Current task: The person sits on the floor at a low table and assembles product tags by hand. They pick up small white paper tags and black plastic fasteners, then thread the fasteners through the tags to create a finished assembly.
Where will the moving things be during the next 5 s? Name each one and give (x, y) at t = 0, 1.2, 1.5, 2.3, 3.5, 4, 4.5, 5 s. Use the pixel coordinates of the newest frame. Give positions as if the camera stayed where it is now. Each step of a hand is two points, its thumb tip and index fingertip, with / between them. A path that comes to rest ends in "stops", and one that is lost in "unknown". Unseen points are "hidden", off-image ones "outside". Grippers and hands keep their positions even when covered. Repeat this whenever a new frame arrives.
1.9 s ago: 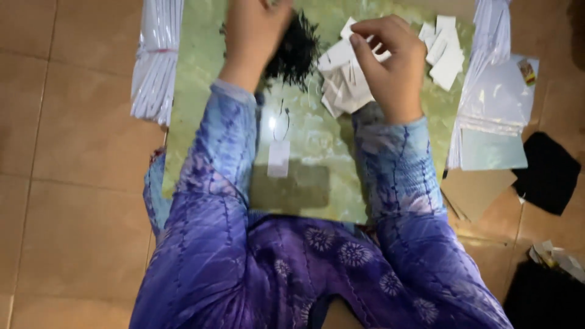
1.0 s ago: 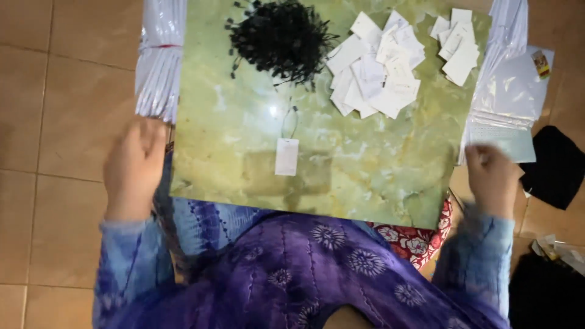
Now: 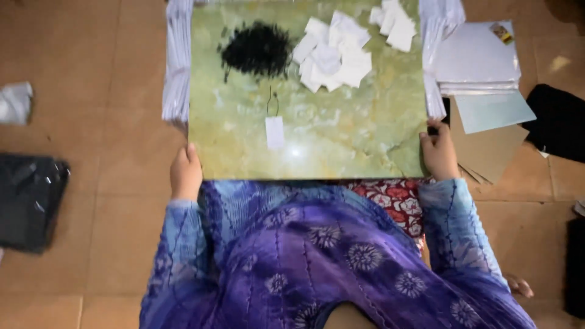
white paper tag: hidden hidden hidden hidden (319, 44) (311, 76) (318, 123) (319, 144)
black string fastener: hidden (248, 20) (255, 1) (338, 101) (369, 75) (363, 83) (341, 103) (326, 121)
left hand: (191, 145)/(192, 150) (255, 24)/(255, 25) outside (320, 107)/(324, 107) (311, 41)/(313, 40) (317, 74)/(315, 70) (319, 126)/(309, 125) (322, 140)/(321, 125)
right hand: (424, 135)/(430, 123) (351, 70)/(348, 74) (348, 73)/(345, 76) (361, 96)/(352, 104) (369, 84)/(368, 65) (368, 84)/(365, 79) (340, 105)/(340, 102) (327, 123)/(326, 122)

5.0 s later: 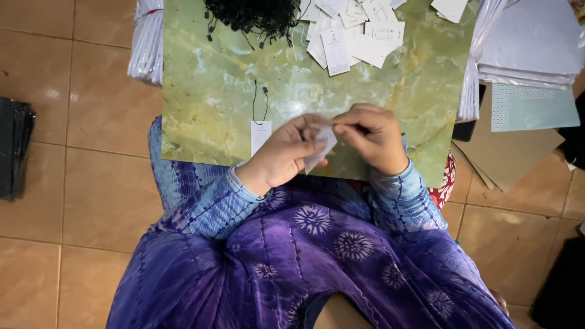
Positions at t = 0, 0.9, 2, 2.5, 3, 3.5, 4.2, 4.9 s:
white paper tag: (319, 148) (314, 133) (317, 127) (330, 141) (315, 176) (275, 137) (247, 117) (213, 112)
black string fastener: (333, 123) (330, 124) (296, 111) (302, 135) (307, 158) (268, 112) (249, 103) (230, 95)
left hand: (323, 144)/(326, 123) (321, 129)/(330, 117) (271, 100)/(274, 99) (324, 149)/(322, 144) (312, 167)/(321, 153) (267, 150)/(258, 122) (235, 137)/(247, 116) (247, 136)/(253, 118)
right hand: (332, 126)/(332, 124) (332, 126)/(332, 131) (336, 125)/(326, 118) (323, 155)/(310, 127) (305, 152)/(296, 148) (264, 105)/(264, 101) (233, 78)/(235, 80) (336, 65)/(355, 56)

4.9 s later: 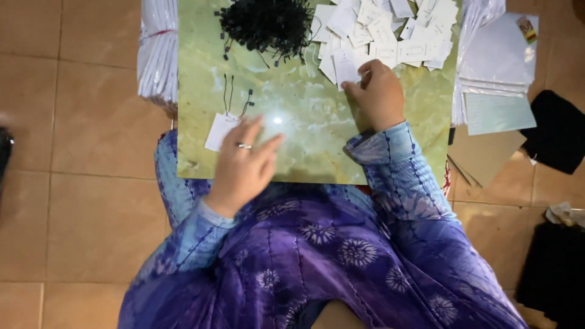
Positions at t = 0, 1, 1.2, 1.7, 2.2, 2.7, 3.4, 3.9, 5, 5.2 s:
white paper tag: (346, 69) (357, 85) (334, 98) (286, 119) (285, 119) (262, 126) (283, 119) (283, 120) (291, 123) (291, 126)
left hand: (273, 152)/(280, 135) (306, 133)/(313, 125) (306, 136)/(305, 105) (280, 114)/(290, 107) (277, 111)/(289, 105) (260, 113)/(265, 125) (282, 110)/(290, 106) (283, 111)/(289, 106) (287, 115)/(292, 109) (289, 119)/(295, 115)
right hand: (345, 83)/(361, 75) (360, 88)/(370, 78) (343, 101)/(345, 94) (319, 107)/(309, 109) (301, 45)/(306, 27) (313, 36)/(311, 34) outside (278, 25)/(277, 18) unknown

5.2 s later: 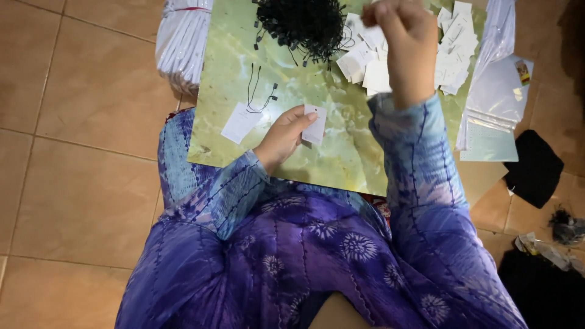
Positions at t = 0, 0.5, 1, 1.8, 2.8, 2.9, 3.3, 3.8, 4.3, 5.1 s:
white paper tag: (314, 124) (332, 136) (318, 125) (325, 137) (352, 157) (349, 157) (347, 159) (344, 153) (343, 155) (329, 168)
black string fastener: (367, 18) (346, 130) (353, 133) (357, 131) (340, 127) (340, 127) (342, 128) (340, 125) (341, 126) (349, 145)
left hand: (313, 117)/(319, 114) (335, 128)/(338, 130) (318, 116)/(319, 122) (330, 127)/(330, 133) (355, 147)/(357, 160) (352, 147)/(357, 158) (350, 146)/(356, 156) (347, 144)/(352, 137) (347, 146)/(350, 143) (339, 162)/(336, 148)
right hand: (376, 6)/(366, 8) (349, 129)/(342, 121) (377, 157)/(372, 152) (384, 136)/(389, 125) (355, 147)/(355, 143) (354, 146)/(353, 144) (350, 146)/(350, 145) (352, 146)/(369, 130) (350, 150)/(351, 138) (358, 135)/(360, 132)

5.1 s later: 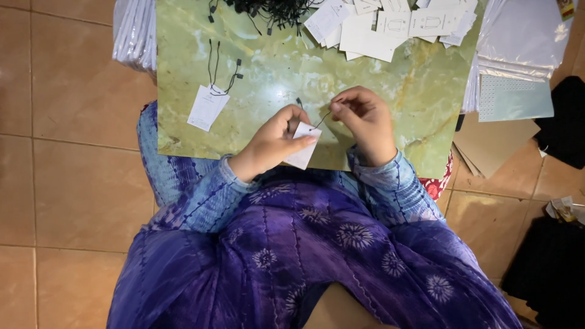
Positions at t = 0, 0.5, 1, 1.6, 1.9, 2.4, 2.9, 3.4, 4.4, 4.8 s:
white paper tag: (303, 146) (292, 164) (251, 155) (229, 133) (249, 152) (247, 156) (248, 153) (221, 126) (211, 102) (205, 89)
black string fastener: (323, 119) (309, 132) (268, 119) (224, 105) (251, 129) (262, 131) (262, 132) (227, 80) (214, 57) (214, 57)
left hand: (312, 139)/(310, 122) (302, 157)/(320, 134) (257, 154)/(269, 121) (226, 129)/(229, 86) (251, 149)/(252, 86) (248, 156)/(245, 88) (250, 154)/(230, 73) (221, 119)/(225, 90) (218, 105)/(208, 69) (243, 101)/(229, 61)
right hand: (331, 106)/(335, 102) (315, 116)/(312, 116) (275, 101)/(279, 93) (251, 76)/(244, 64) (266, 135)/(244, 107) (273, 139)/(263, 121) (265, 143)/(264, 136) (234, 75)/(231, 74) (363, 49)/(378, 25) (387, 47)/(390, 44)

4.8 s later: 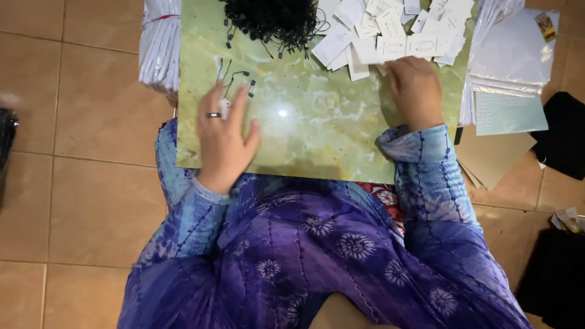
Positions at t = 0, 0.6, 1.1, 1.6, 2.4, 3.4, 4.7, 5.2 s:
white paper tag: (222, 110) (218, 121) stops
white paper tag: (384, 66) (353, 117) (311, 120) (311, 123) (308, 114) (302, 128) (301, 125) (335, 110)
left hand: (258, 119)/(246, 85) (324, 137)/(325, 113) (311, 131)/(311, 115) (313, 125)/(313, 122) (303, 119)/(308, 121) (292, 135)/(309, 117) (299, 117)/(313, 121) (320, 132)/(320, 101)
right hand: (386, 70)/(388, 68) (362, 107)/(363, 106) (327, 115)/(329, 114) (316, 122)/(325, 122) (294, 134)/(307, 112) (300, 151)/(317, 120) (312, 132)/(311, 125) (333, 117)/(346, 122)

